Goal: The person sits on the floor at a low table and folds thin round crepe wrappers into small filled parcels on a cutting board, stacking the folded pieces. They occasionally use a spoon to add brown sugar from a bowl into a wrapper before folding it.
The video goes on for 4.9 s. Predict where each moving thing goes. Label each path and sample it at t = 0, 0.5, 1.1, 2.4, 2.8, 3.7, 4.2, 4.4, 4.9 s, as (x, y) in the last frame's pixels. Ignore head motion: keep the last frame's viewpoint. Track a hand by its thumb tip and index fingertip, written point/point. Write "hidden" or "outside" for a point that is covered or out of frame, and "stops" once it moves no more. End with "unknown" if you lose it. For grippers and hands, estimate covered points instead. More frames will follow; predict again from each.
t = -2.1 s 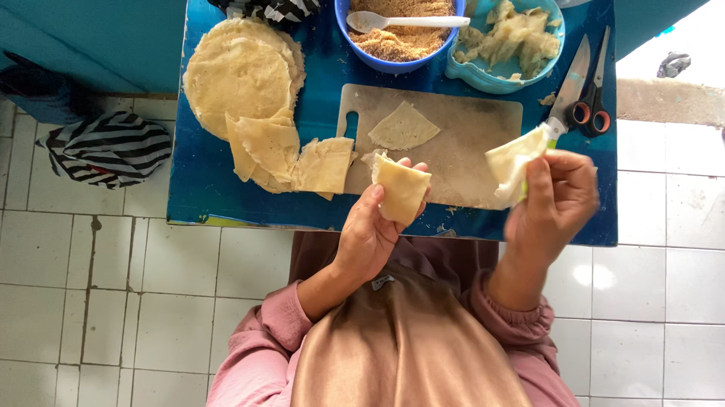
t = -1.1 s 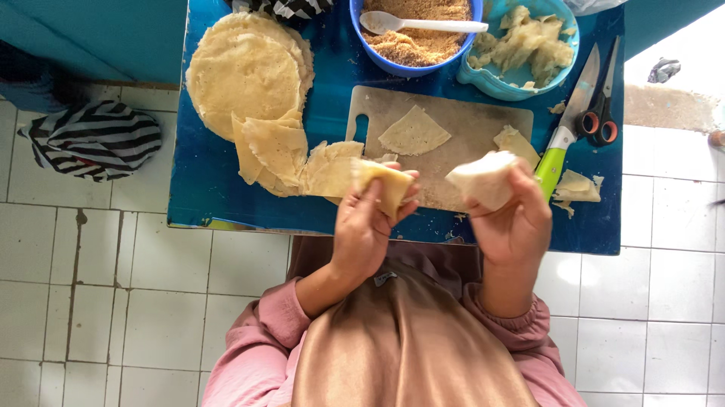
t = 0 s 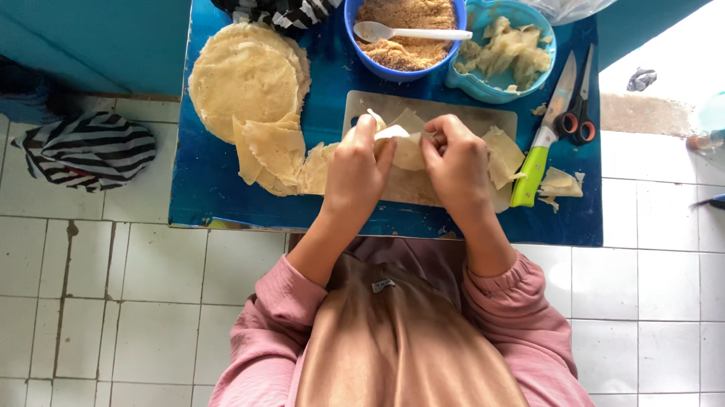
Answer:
layered crepe wedge: (373, 124) (355, 146) (379, 156) (380, 169) (381, 182) (300, 164) (380, 179) (401, 202) (536, 209)
thin crepe wedge: hidden hidden hidden hidden (406, 188) (392, 166) (404, 161) stops
thin crepe wrapper piece: hidden hidden hidden (503, 127) (488, 137) stops
left hand: (394, 141)/(378, 129) (341, 137)/(363, 126) (379, 164)/(397, 133) (361, 162)/(379, 141) (382, 187)/(380, 181) (323, 172)/(342, 158) (379, 184)/(391, 166) (395, 203)/(393, 185) (443, 189)/(449, 175)
right hand: (424, 138)/(429, 130) (421, 139)/(428, 134) (405, 168)/(404, 164) (495, 150)/(509, 126) (410, 193)/(418, 190) (407, 168)/(409, 156) (413, 192)/(420, 180) (430, 200)/(434, 186) (551, 214)/(558, 215)

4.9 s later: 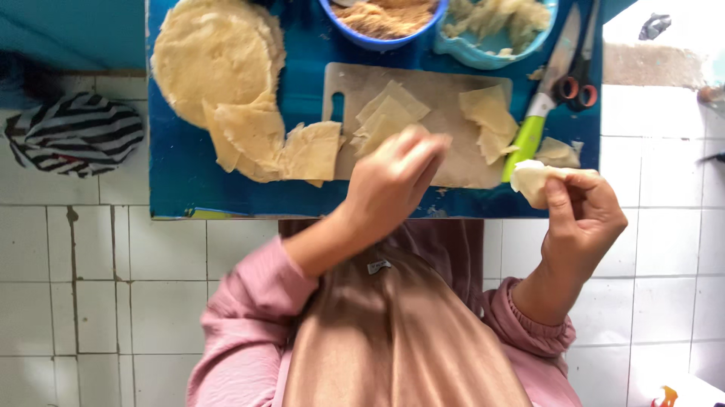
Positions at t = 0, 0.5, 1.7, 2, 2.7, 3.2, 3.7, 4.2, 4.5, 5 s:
ragged bunch of crepe pieces: (492, 130) (492, 130) (492, 130) (492, 130) (492, 130) (492, 130) (533, 122) (471, 143) (476, 118) (279, 105)
layered crepe wedge: (532, 181) (561, 163) (387, 166) (383, 163) (392, 146) stops
thin crepe wrapper piece: (484, 105) (479, 113) (491, 125) (491, 125) (514, 112) (448, 185) (462, 151) stops
translucent crepe piece: hidden hidden hidden hidden hidden hidden hidden (442, 141) (403, 148) (308, 170)
left hand: (435, 160)/(442, 144) (450, 112)/(449, 106) (378, 190)/(377, 182) (375, 179)/(372, 169) (375, 183)/(380, 165) (433, 190)/(436, 183) (450, 162)/(444, 131) (441, 154)/(445, 144) (379, 145)/(390, 133) (293, 161)/(298, 154)
right hand: (552, 180)/(558, 181) (537, 168)/(533, 160) (403, 185)/(401, 175) (391, 166)/(395, 158) (525, 125)/(528, 121) (480, 178)/(487, 162) (540, 129)/(532, 131) (484, 149)/(476, 149) (510, 125)/(496, 120) (346, 153)/(331, 111)

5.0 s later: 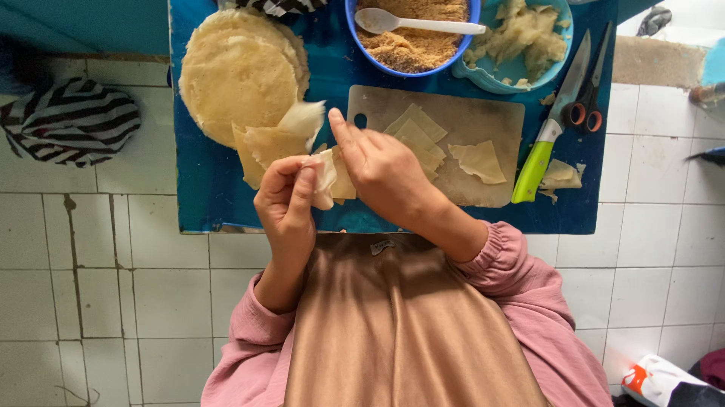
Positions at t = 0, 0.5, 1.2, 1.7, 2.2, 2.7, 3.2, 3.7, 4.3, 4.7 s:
thin crepe wrapper piece: (478, 161) (476, 157) (446, 200) (422, 211) (439, 206) (434, 206) (427, 206) (430, 209) (438, 205) (436, 177)
translucent crepe piece: (323, 177) (460, 115) (468, 162) (454, 165) (468, 162) (475, 174) (459, 171) (496, 155) (471, 174) (471, 137)
left hand: (309, 169)/(313, 162) (443, 148)/(455, 127) (428, 192)/(439, 179) (424, 186)/(433, 175) (464, 174)/(472, 154) (447, 169)/(457, 158) (445, 162)/(461, 164) (450, 169)/(462, 162) (466, 167)/(470, 156) (435, 150)/(459, 127)
right hand: (360, 160)/(346, 120) (490, 166)/(494, 166) (460, 192)/(461, 177) (473, 152)/(476, 147) (498, 180)/(497, 142) (495, 165)/(497, 158) (495, 173)/(491, 158) (501, 163)/(505, 157) (484, 158)/(484, 154) (482, 139)/(500, 111)

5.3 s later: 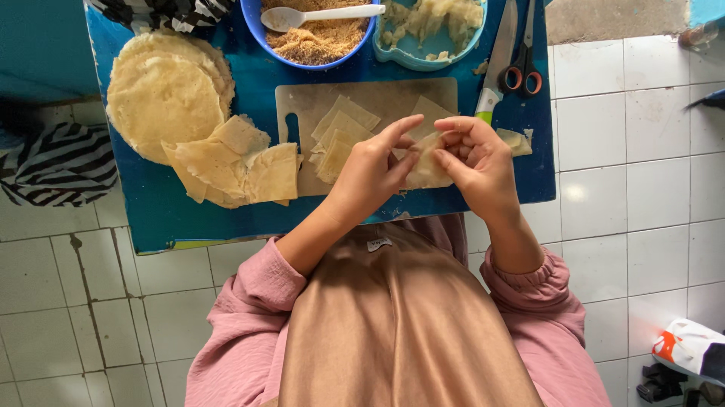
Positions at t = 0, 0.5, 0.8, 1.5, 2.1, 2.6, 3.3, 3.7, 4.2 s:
thin crepe wrapper piece: (425, 158) (423, 164) (422, 142) (425, 134) (411, 139) (418, 140) (422, 137) (430, 135) (437, 132)
left hand: (415, 157)/(420, 117) (414, 152)/(412, 148) (414, 139)/(401, 140) (407, 134)/(397, 123) (404, 133)/(387, 109) (402, 135)/(400, 136) (398, 150)/(402, 147) (399, 152)/(403, 145) (408, 150)/(413, 134)
right hand: (438, 155)/(440, 126) (437, 155)/(428, 115) (442, 132)/(438, 97) (431, 71)/(433, 64) (434, 127)/(411, 99) (456, 125)/(423, 91) (456, 105)/(429, 73) (472, 86)/(466, 43) (423, 52)/(434, 15)

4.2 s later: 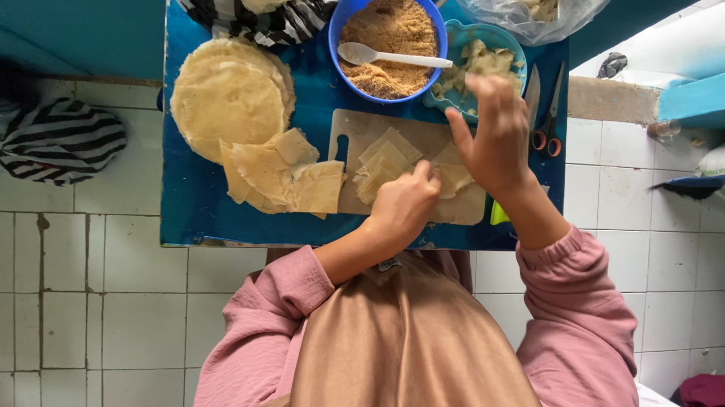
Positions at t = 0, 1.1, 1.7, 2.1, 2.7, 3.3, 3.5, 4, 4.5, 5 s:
white plastic spoon: (389, 57) (390, 34) (496, 153) (473, 195) (471, 196) (396, 54) (380, 62) stops
thin crepe wrapper piece: (452, 179) (459, 173) (446, 182) (436, 186) (439, 187) (447, 182) (448, 185) (443, 188) (435, 189) (434, 184)
left hand: (424, 190)/(430, 177) (434, 172)/(435, 162) (423, 177)/(423, 161) (420, 179)/(419, 163) (427, 183)/(425, 168) (431, 181)/(430, 176) (421, 189)/(426, 184) (433, 186)/(427, 183) (416, 199)/(427, 181) (423, 194)/(424, 182)
right hand: (455, 110)/(471, 84) (426, 14)/(409, 23) (552, 153)/(530, 151) (498, 216)/(491, 206) (499, 214)/(492, 207) (447, 44)/(444, 40) (467, 108)/(472, 104) (461, 180)/(464, 178) (447, 188)/(446, 179) (440, 188)/(445, 183)

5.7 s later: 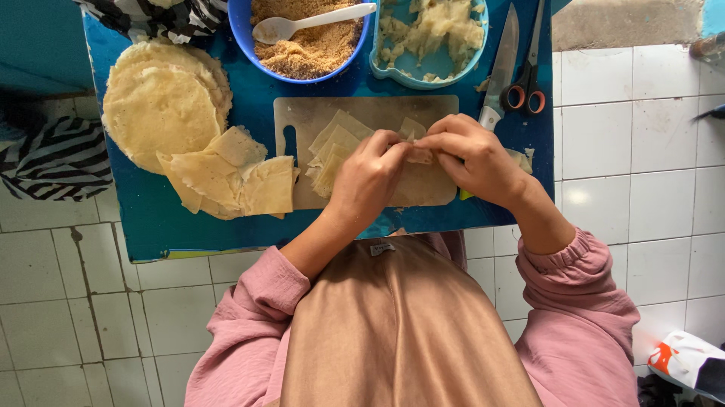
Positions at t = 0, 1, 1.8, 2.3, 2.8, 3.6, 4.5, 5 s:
thin crepe wrapper piece: (418, 151) (415, 141) (418, 139) (412, 136) (412, 135) (422, 129) (406, 111) hidden
left hand: (399, 163)/(407, 150) (410, 154)/(413, 133) (408, 150)/(408, 143) (403, 152)/(407, 143) (409, 147)/(411, 129) (410, 135)/(416, 116) (354, 159)/(346, 127) (329, 158)/(330, 144)
right hand: (432, 154)/(422, 143) (422, 148)/(427, 142) (424, 149)/(427, 139) (420, 148)/(422, 137) (422, 147)/(426, 139) (426, 140)/(427, 126) (421, 115)/(410, 91) outside

